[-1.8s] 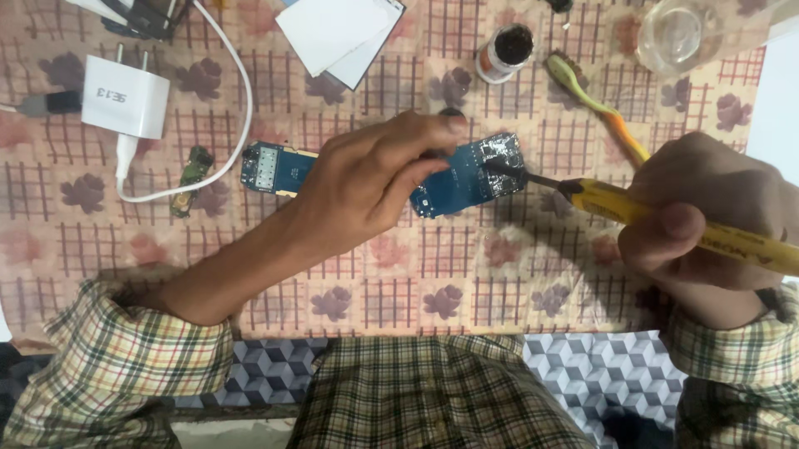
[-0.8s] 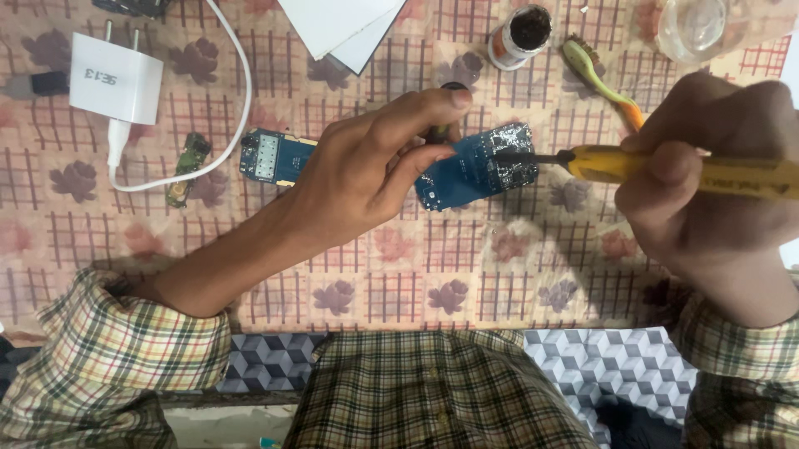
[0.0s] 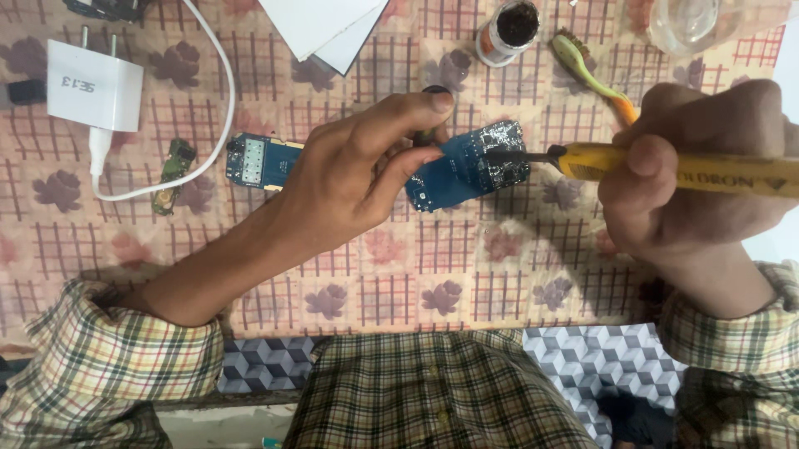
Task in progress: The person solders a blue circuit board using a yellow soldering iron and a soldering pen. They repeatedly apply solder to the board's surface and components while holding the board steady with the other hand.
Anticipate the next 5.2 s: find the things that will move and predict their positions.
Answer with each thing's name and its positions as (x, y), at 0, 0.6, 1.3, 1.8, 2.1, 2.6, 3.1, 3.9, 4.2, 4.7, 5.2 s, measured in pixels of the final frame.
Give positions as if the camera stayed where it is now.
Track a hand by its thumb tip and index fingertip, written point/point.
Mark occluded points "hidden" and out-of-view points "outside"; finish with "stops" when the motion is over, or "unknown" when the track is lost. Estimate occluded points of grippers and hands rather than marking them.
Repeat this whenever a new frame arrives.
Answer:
yellow soldering iron: (644, 166) (657, 173) (661, 185) (658, 185) (661, 186) (662, 185) (660, 184) (658, 185) (659, 183) (670, 186) (727, 123)
right hand: (637, 132)/(650, 141) (662, 141)/(673, 130) (657, 163)/(683, 152) (660, 158)/(677, 149) (665, 158)/(678, 154) (664, 166)/(682, 152) (666, 165)/(682, 152) (664, 164)/(682, 150) (668, 163)/(681, 150) (714, 165)/(699, 180) (752, 110)/(730, 92)

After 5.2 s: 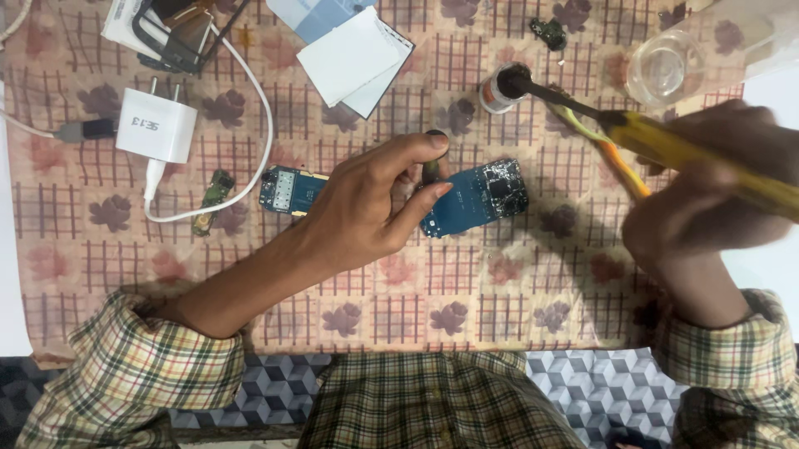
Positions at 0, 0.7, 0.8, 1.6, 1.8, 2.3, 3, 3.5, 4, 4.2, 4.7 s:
yellow soldering iron: (689, 156) (647, 137) (651, 137) (611, 182) (605, 187) (594, 195) (575, 237) (570, 233) (573, 236) (571, 245) (582, 244)
black and green screwdriver: (431, 163) (428, 161) (429, 162) (422, 157) (426, 157) (431, 156) (414, 150) (398, 223) (364, 268) (411, 339) hidden
left hand: (446, 190)/(436, 141) (440, 187)/(438, 145) (444, 187)/(438, 141) (413, 173)/(424, 138) (413, 175)/(425, 139) (437, 173)/(438, 138) (426, 170)/(413, 126) (432, 244)/(425, 231) (463, 302)/(424, 270) (482, 365)/(450, 337) outside
right hand: (707, 145)/(690, 130) (646, 140)/(655, 106) (667, 143)/(671, 107) (652, 149)/(628, 155) (638, 162)/(613, 170) (623, 184)/(616, 175) (566, 225)/(593, 222) (563, 218)/(597, 207) (560, 227)/(588, 204) (560, 232)/(586, 211) (577, 232)/(604, 208)

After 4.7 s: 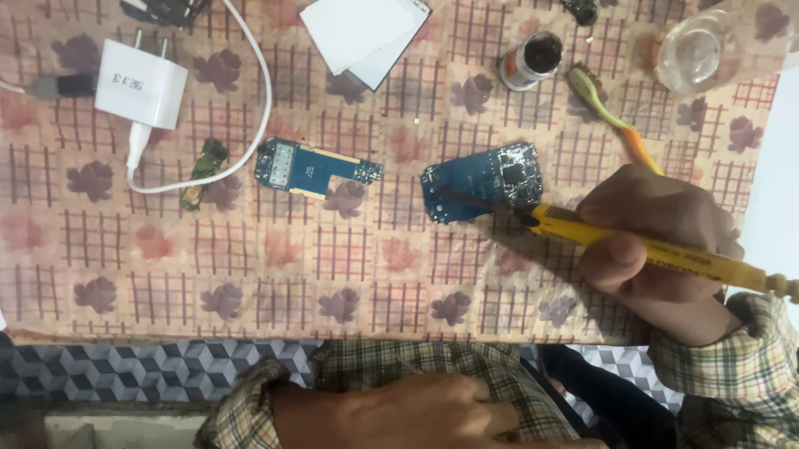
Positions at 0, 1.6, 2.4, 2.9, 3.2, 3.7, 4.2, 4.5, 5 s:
black and green screwdriver: hidden hidden hidden (372, 418) (282, 220) (436, 98) (446, 108) (444, 111) (448, 125)
left hand: outside/(546, 443) outside outside (404, 419)/(430, 379) (334, 235)/(336, 200) (443, 96)/(447, 73) (443, 112)/(446, 98) (444, 113)/(449, 100) (464, 130)/(462, 121)
right hand: (603, 226)/(634, 202) (577, 236)/(620, 211) (601, 233)/(618, 234) (596, 233)/(617, 231) (591, 226)/(625, 218) (593, 230)/(618, 206) (588, 227)/(610, 213) (583, 231)/(605, 218) (576, 233)/(595, 239)

